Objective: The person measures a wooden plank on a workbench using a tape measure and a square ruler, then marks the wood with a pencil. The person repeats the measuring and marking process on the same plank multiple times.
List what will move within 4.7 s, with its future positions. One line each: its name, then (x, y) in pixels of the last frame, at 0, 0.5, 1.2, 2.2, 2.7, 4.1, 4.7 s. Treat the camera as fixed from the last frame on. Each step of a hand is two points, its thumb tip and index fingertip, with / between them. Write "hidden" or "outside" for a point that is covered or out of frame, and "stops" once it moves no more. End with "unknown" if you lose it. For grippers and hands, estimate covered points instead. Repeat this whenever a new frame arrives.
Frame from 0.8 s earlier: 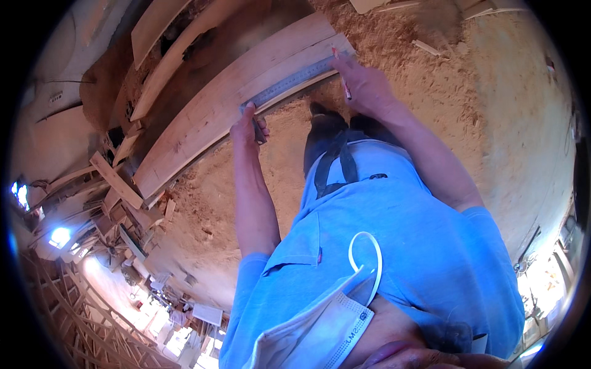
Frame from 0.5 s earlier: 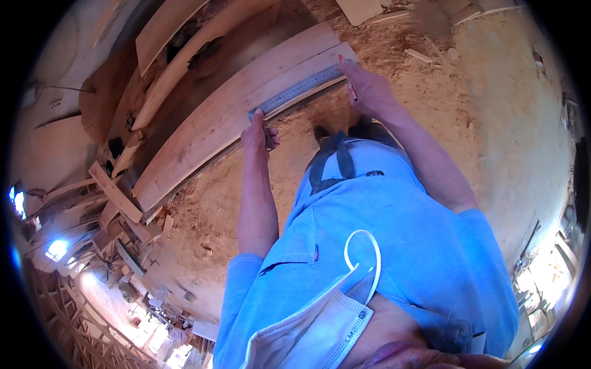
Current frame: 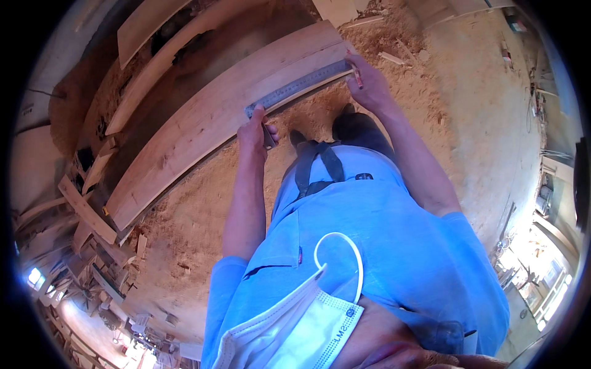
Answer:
metal square ruler: (300, 84) (311, 81) (328, 75) stops
red pencil: (355, 71) (379, 62) (394, 62) (392, 64) (392, 64) (366, 45) (359, 43)
left hand: (260, 106)/(266, 120) (275, 98)/(279, 114) (292, 91)/(294, 107) stops
right hand: (351, 78)/(349, 58) (366, 63)/(368, 51) (376, 60)/(374, 56) (374, 62)/(371, 60) (373, 60)/(371, 59) (346, 51)/(351, 53) (340, 50)/(343, 53)

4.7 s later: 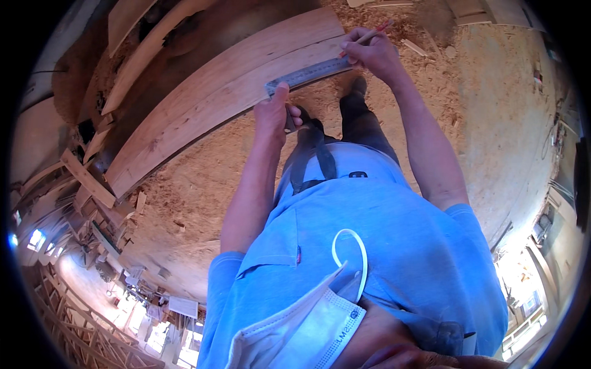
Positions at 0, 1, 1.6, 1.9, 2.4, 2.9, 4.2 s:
red pencil: (367, 38) (362, 35) (357, 37) (351, 36) (339, 39) stops
right hand: (342, 45)/(346, 48) (341, 44)/(347, 49) (337, 47)/(343, 51) (329, 47)/(333, 51) (319, 49)/(325, 52) stops

